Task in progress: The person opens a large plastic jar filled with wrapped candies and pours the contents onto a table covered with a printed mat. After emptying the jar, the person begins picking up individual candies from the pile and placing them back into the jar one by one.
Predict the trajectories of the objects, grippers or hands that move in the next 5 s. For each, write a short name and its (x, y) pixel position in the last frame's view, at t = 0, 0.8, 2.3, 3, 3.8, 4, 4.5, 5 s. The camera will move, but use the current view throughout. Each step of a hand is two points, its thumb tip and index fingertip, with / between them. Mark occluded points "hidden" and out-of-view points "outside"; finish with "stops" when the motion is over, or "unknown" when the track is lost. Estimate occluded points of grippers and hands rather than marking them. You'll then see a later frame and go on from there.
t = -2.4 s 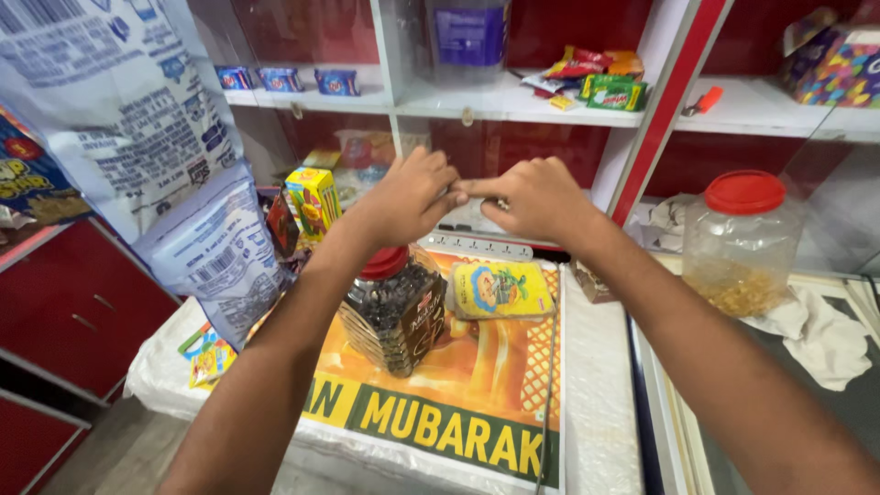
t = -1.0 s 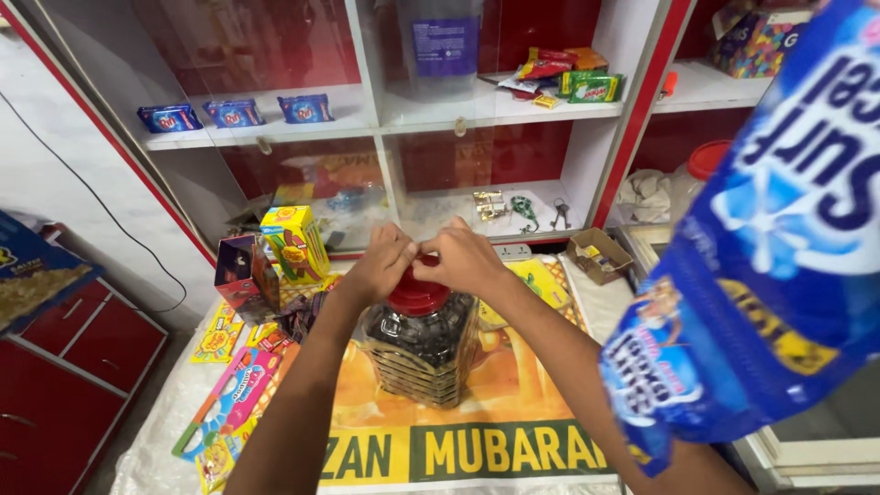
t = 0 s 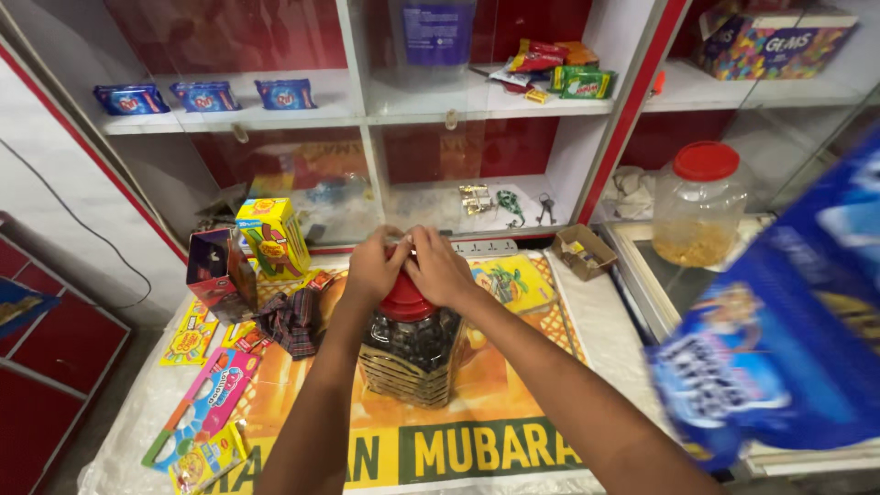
clear plastic jar of dark wrapped candies: (410, 346) (410, 346) (393, 313) stops
small red jar lid: (407, 296) (407, 296) (382, 247) (378, 243) (379, 250) stops
left hand: (409, 238)/(399, 238) (360, 250)/(354, 252) (374, 281)/(349, 205) (376, 278)/(360, 222) (381, 279)/(356, 223) (380, 276)/(357, 221) stops
right hand: (406, 262)/(411, 240) (369, 265)/(380, 249) (383, 224)/(400, 221) (343, 252)/(359, 214) (380, 280)/(348, 230) (341, 251)/(347, 226) (358, 260)/(345, 241) (377, 269)/(341, 231)

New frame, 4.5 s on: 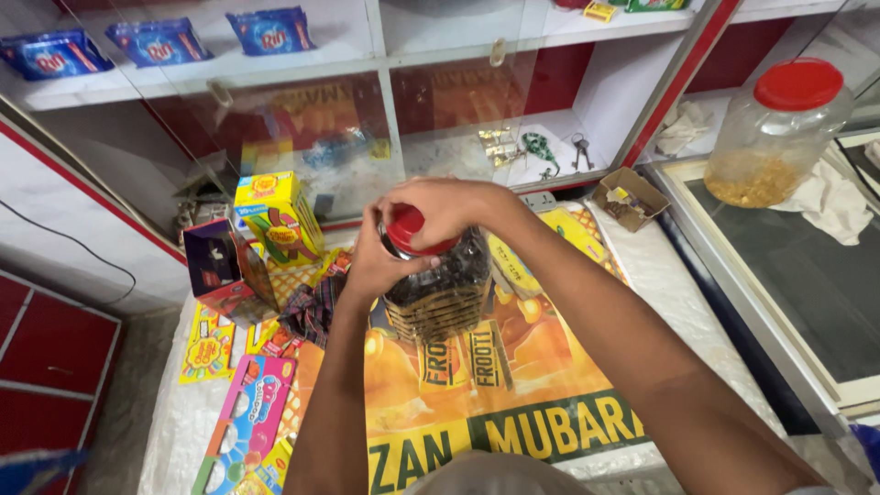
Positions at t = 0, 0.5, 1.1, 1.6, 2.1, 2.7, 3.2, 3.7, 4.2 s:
left hand: (438, 260)/(393, 200) (436, 264)/(395, 200) (438, 263)/(400, 194) (438, 264)/(394, 190) (438, 268)/(391, 193) (438, 266)/(411, 209) (439, 265)/(395, 196) (442, 267)/(401, 200) (442, 270)/(405, 203)
right hand: (415, 251)/(388, 224) (437, 256)/(380, 211) (413, 255)/(400, 184) (453, 252)/(383, 211) (397, 251)/(387, 215) (376, 229)/(391, 178) (402, 251)/(390, 198) (392, 249)/(417, 187) (379, 245)/(381, 184)

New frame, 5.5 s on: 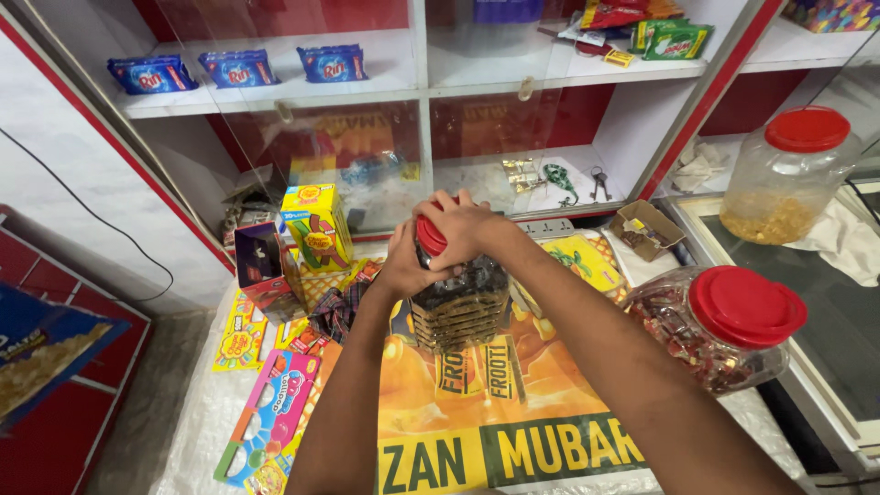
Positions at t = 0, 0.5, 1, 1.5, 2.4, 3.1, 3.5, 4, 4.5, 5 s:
right hand: (440, 270)/(419, 212) (442, 272)/(419, 213) (439, 271)/(419, 214) (440, 271)/(418, 214) (438, 273)/(417, 216) (437, 275)/(418, 217) (438, 275)/(418, 218) (437, 277)/(419, 221) (437, 275)/(419, 220) (417, 260)/(418, 218)

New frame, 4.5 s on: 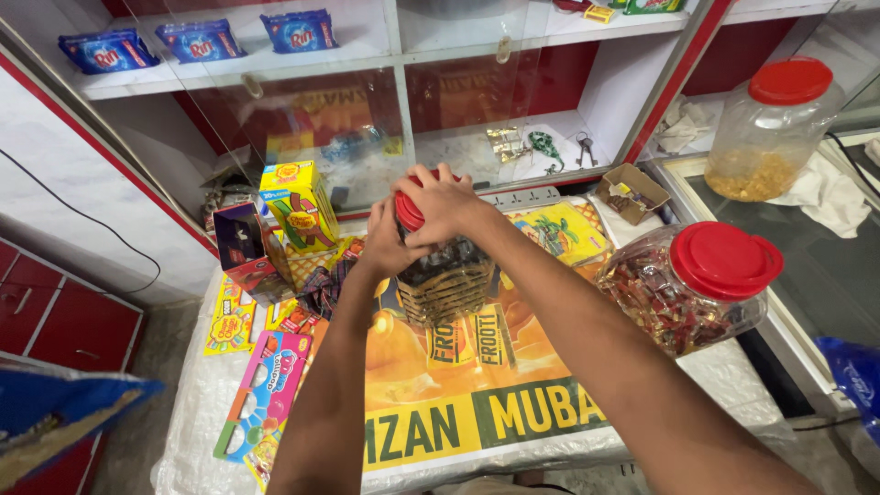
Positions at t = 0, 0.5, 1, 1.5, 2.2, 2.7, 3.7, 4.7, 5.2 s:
right hand: (419, 247)/(398, 191) (398, 232)/(396, 189) (404, 239)/(396, 190) stops

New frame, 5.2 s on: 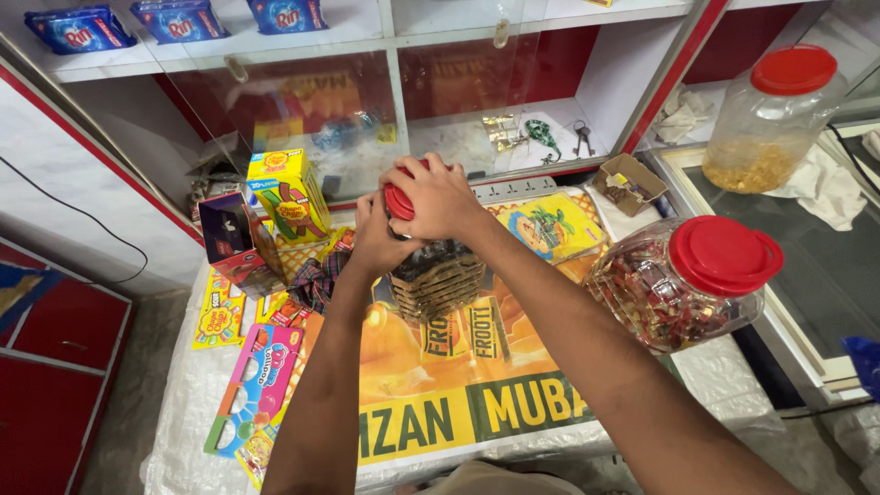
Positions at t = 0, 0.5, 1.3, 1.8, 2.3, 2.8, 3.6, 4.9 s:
clear plastic jar of dark wrapped candies: (436, 267) (436, 268) (436, 269) (436, 260) (437, 255) (433, 254) (436, 241) (429, 240)
small red jar lid: (415, 197) (415, 196) (415, 195) (416, 196) (422, 195) (462, 180) (496, 257) (506, 242)
dark plaid cloth: (315, 282) (315, 282) (315, 282) (315, 282) (315, 282) (315, 282) (315, 282) (306, 233)
left hand: (426, 243)/(390, 185) (427, 243)/(391, 182) (425, 243)/(387, 183) (432, 239)/(385, 180) (432, 242)/(386, 181) (427, 243)/(390, 173) (445, 226)/(397, 162) (344, 259)/(314, 232)
right hand: (397, 231)/(386, 183) (397, 230)/(385, 182) (398, 230)/(386, 184) (411, 228)/(384, 185) (421, 230)/(376, 179) (427, 193)/(426, 152) (485, 263)/(500, 231) (441, 178)/(424, 173)

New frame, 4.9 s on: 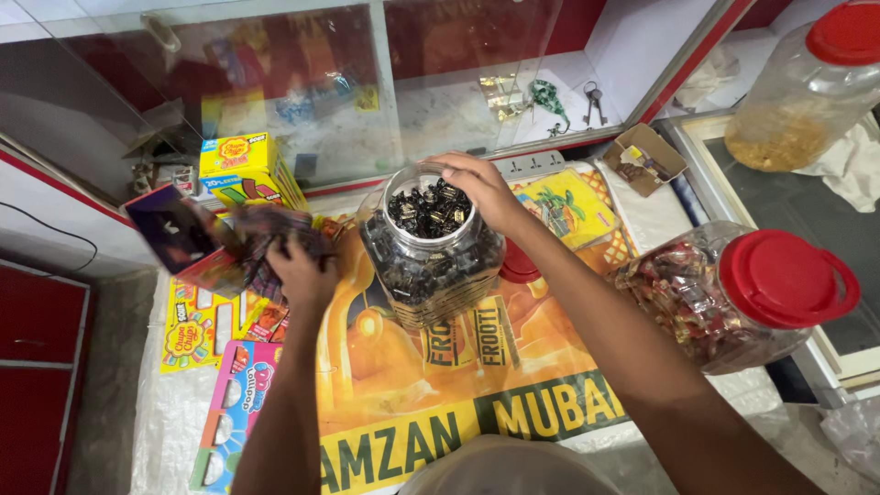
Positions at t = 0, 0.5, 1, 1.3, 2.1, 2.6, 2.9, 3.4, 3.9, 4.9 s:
clear plastic jar of dark wrapped candies: (432, 252) (430, 253) (437, 252) (446, 264) (416, 260) (402, 262) (395, 263) (380, 273) (389, 275) (418, 265)
left hand: (329, 259)/(291, 229) (348, 212)/(364, 198) (347, 241)/(375, 221) (355, 249)/(386, 229) (326, 294)/(375, 285) (254, 239)/(264, 233) (287, 222)/(306, 223) (261, 255)/(294, 262) (282, 267)/(308, 275) (319, 264)/(345, 264)
right hand: (446, 174)/(424, 167) (500, 151)/(460, 145) (507, 243)/(498, 234) (530, 236)/(521, 239) (423, 172)/(425, 172) (377, 180)/(396, 193) (384, 212)/(392, 186) (437, 224)/(452, 211) (471, 224)/(459, 229) (501, 206)/(479, 215)

